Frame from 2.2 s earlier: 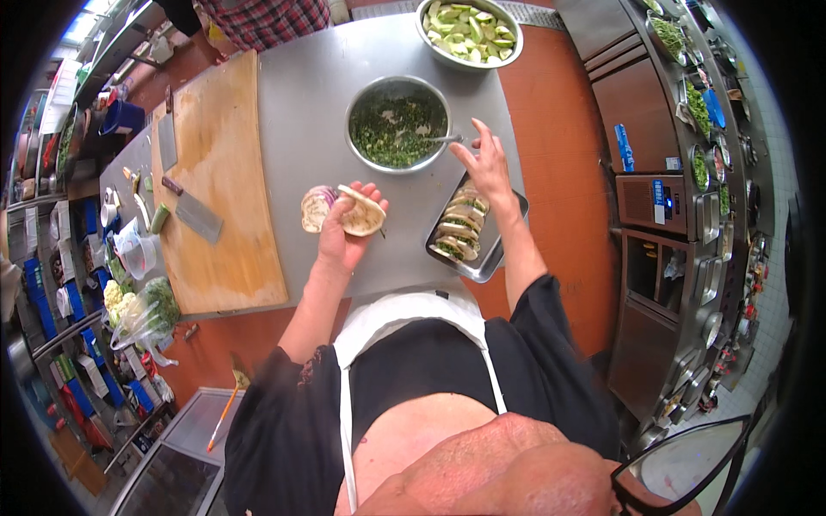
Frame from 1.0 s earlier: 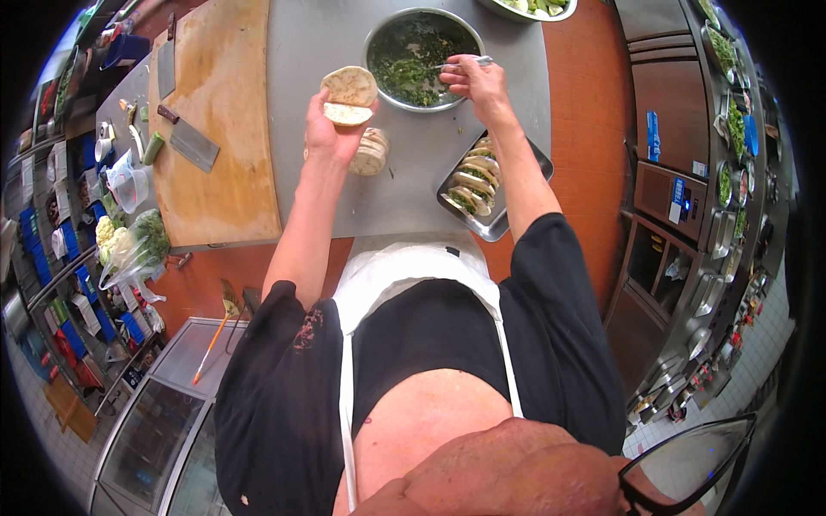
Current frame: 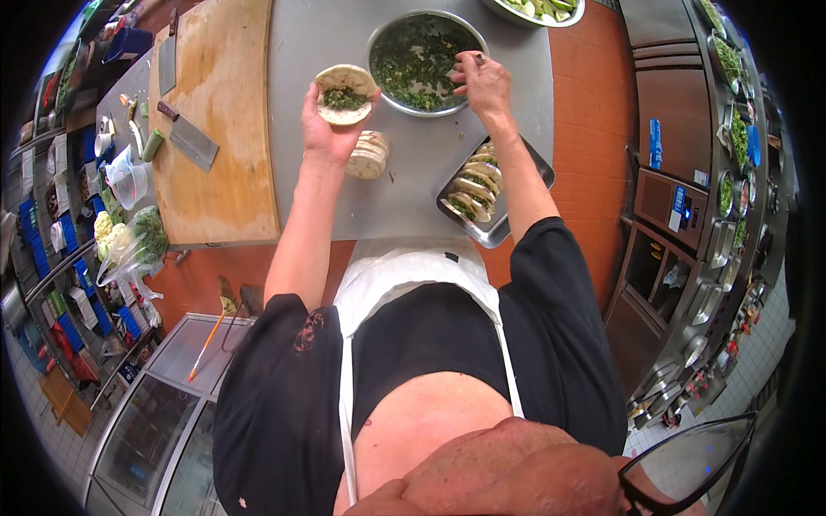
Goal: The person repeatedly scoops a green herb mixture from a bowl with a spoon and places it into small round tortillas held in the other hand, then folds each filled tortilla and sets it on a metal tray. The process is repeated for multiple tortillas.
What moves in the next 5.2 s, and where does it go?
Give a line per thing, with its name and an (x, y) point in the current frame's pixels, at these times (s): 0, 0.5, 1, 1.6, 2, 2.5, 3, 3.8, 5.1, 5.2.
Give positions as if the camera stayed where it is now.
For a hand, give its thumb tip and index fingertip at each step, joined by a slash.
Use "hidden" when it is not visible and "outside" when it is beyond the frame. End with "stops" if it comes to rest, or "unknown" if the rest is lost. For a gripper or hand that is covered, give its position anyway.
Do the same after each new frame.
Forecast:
metal spoon: (460, 64) (468, 67) (424, 74) (470, 77) stops
round pale tortilla-like pocket: (343, 94) (349, 83) (395, 60) (401, 79) (415, 87) (426, 93) (423, 86) (458, 126) (428, 145) (428, 147)
left hand: (315, 84)/(338, 73) (320, 75)/(344, 63) (364, 48)/(394, 39) (357, 62)/(404, 55) (370, 65)/(417, 56) (389, 63)/(443, 54) (378, 69)/(431, 62) (441, 156)/(434, 96) (410, 166)/(404, 122) (411, 167)/(407, 126)
right hand: (463, 56)/(456, 56) (495, 59)/(481, 61) (446, 85)/(435, 72) (458, 93)/(448, 72) (438, 98)/(413, 84) (439, 117)/(446, 74) (460, 132)/(440, 100) (461, 148)/(481, 99) (435, 163)/(442, 130) (436, 163)/(443, 135)

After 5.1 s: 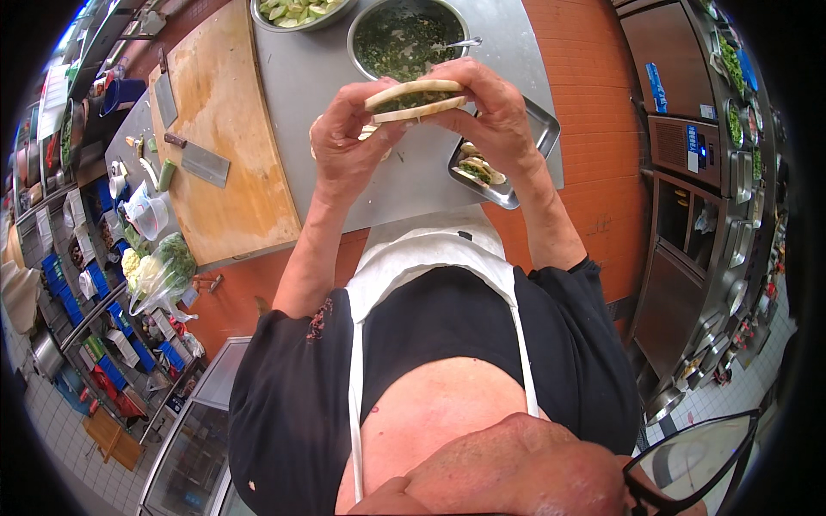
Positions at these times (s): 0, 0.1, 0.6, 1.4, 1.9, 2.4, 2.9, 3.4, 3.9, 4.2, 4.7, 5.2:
metal spoon: (454, 45) (454, 45) (454, 45) (454, 45) (454, 45) (454, 45) (454, 45) (426, 40) (416, 44) (428, 46) (406, 36) (436, 30)
round pale tortilla-like pocket: (416, 99) (416, 101) (418, 112) (536, 120) stops
round pale tortilla-like pocket: hidden hidden hidden (369, 149) (368, 147) (369, 158) (372, 125) (352, 107) (353, 93) (339, 85) (379, 39) (329, 85)
left hand: (404, 123)/(388, 84) (404, 124)/(391, 87) (414, 129)/(410, 98) (382, 185)/(380, 169) (349, 154)/(354, 156) (347, 151)/(368, 141) (355, 115)/(368, 102) (335, 102)/(345, 91) (335, 90)/(348, 79) (313, 82)/(329, 70) (339, 41)/(372, 24) (296, 85)/(322, 66)
right hand: (427, 117)/(425, 83) (429, 117)/(427, 88) (437, 122)/(434, 98) (541, 119)/(549, 107) (388, 152)/(383, 138) (390, 176)/(385, 160) (479, 51)/(485, 47) (427, 32)/(425, 37) (420, 33)/(415, 42) (447, 32)/(436, 39) (440, 43)/(428, 34) (436, 21)/(430, 26)

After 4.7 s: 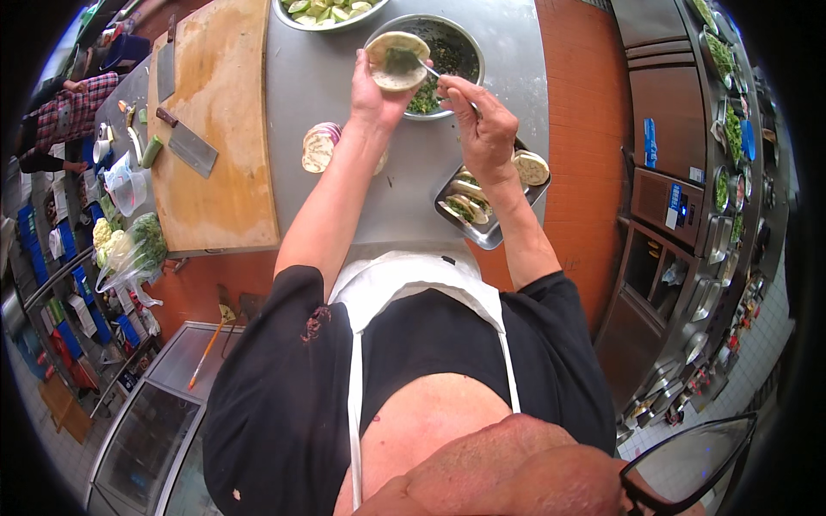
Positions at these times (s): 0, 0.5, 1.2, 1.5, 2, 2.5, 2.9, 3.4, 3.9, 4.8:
metal spoon: (429, 70) (453, 60) (443, 51) (467, 54) (456, 89) stops
round pale tortilla-like pocket: (396, 61) (335, 97) (364, 67) (376, 65) (403, 76) (439, 84) (447, 83) (437, 70) (424, 74) (454, 155)
left hand: (355, 53)/(392, 41) (301, 89)/(331, 74) (324, 61)/(360, 45) (337, 53)/(375, 39) (361, 56)/(408, 46) (431, 71)/(443, 57) (433, 104)/(431, 62) (411, 98)/(389, 64) (407, 95)/(400, 61) (432, 161)/(433, 122)
right hand: (461, 87)/(451, 73) (456, 51)/(448, 54) (481, 65)/(463, 61) (489, 75)/(477, 64) (442, 102)/(461, 47) (443, 104)/(459, 60) (455, 104)/(462, 64) (444, 95)/(448, 55) (430, 93)/(434, 59) (470, 161)/(472, 146)

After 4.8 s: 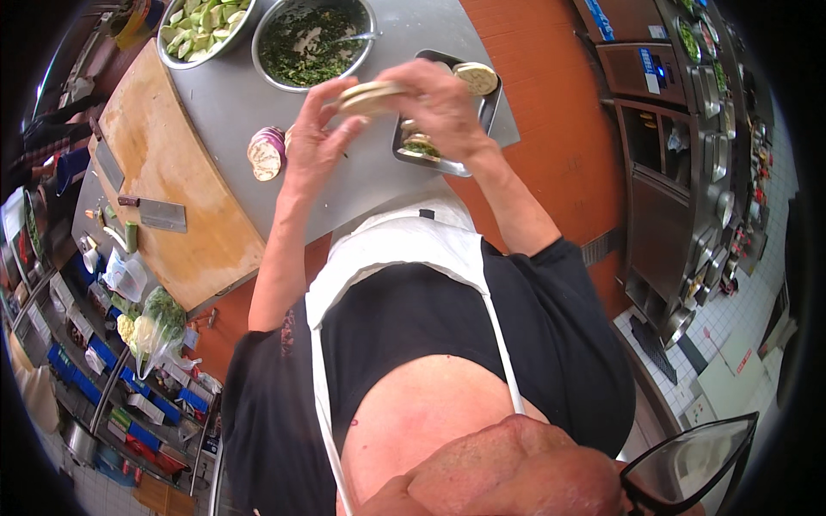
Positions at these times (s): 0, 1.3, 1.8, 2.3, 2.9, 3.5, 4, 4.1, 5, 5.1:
metal spoon: (354, 37) (354, 37) (354, 37) (362, 35) (372, 26) (320, 41) (319, 19) (299, 32) (337, 39) (337, 39)
round pale tortilla-like pocket: (372, 98) (480, 90) stops
round pale tortilla-like pocket: hidden (298, 177) (307, 144) (274, 144) (259, 121) (241, 110) (257, 65) (265, 52) (261, 74) (262, 71)
left hand: (355, 115)/(337, 79) (283, 175)/(308, 164) (270, 143)/(294, 111) (267, 134)/(270, 121) (248, 122)/(256, 106) (226, 119)/(237, 101) (234, 77)/(250, 57) (240, 66)/(256, 42) (255, 68)/(248, 59) (256, 71)/(256, 54)
right hand: (392, 96)/(386, 80) (326, 178)/(320, 166) (332, 129)/(327, 124) (372, 34)/(377, 22) (373, 13)/(380, 16) (329, 35)/(325, 41) (355, 23)/(347, 22) (340, 36)/(331, 24) (356, 37)/(353, 35) (355, 37)/(353, 35)

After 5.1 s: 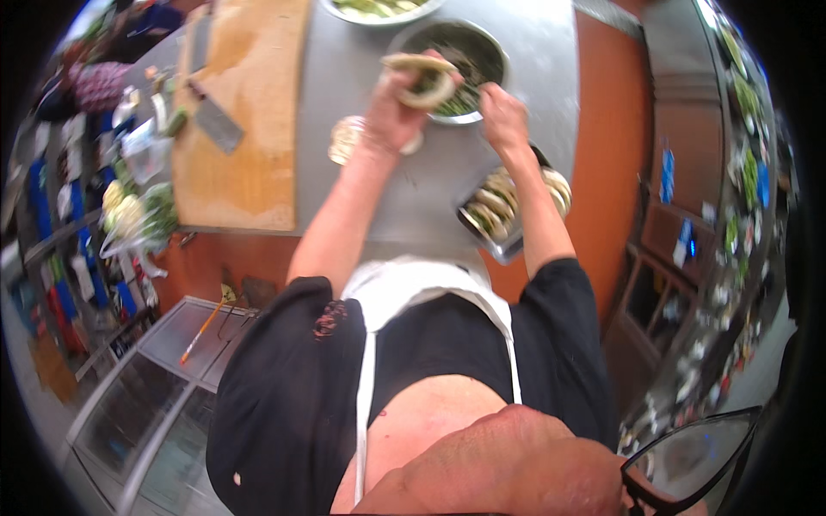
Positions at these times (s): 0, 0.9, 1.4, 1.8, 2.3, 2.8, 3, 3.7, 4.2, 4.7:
round pale tortilla-like pocket: (421, 80) (412, 65) (423, 73) (424, 92) (472, 104) (515, 117) (498, 106) (390, 138) (462, 169) (504, 198)
left hand: (410, 72)/(417, 58) (378, 52)/(420, 42) (394, 56)/(429, 50) (397, 72)/(426, 59) (447, 77)/(487, 75) (480, 108)/(524, 108) (476, 140)/(477, 83) (375, 169)/(362, 123) (442, 183)/(447, 143) (476, 198)/(490, 171)
right hand: (487, 95)/(484, 91) (470, 112)/(455, 85) (450, 121)/(420, 85) (461, 112)/(479, 61) (478, 138)/(511, 84) (517, 127)/(522, 101) (497, 126)/(512, 85) (408, 156)/(404, 110) (464, 203)/(482, 168) (496, 228)/(524, 197)

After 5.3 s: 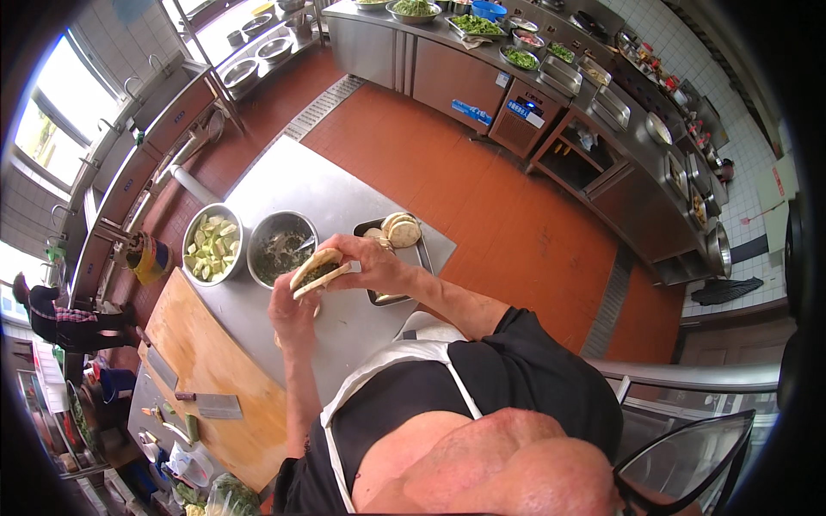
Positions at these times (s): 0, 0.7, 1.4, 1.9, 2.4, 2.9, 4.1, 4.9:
round pale tortilla-like pocket: (319, 272) (310, 275) (409, 250) stops
round pale tortilla-like pocket: (303, 308) (303, 308) (303, 308) (303, 308) (308, 312) (323, 317) (289, 323) (276, 309)
left hand: (316, 287)/(305, 272) (312, 289)/(297, 271) (364, 302)/(352, 283) (325, 346)/(328, 344) (317, 323)/(318, 322) (324, 326)/(331, 321) (283, 320)/(280, 314) (265, 310)/(270, 304)
right hand: (328, 286)/(320, 264) (323, 281)/(312, 264) (407, 254)/(408, 245) (392, 245)/(392, 236) (320, 312)/(315, 298) (332, 312)/(331, 300) (301, 228)/(299, 230) (305, 240)/(306, 248)

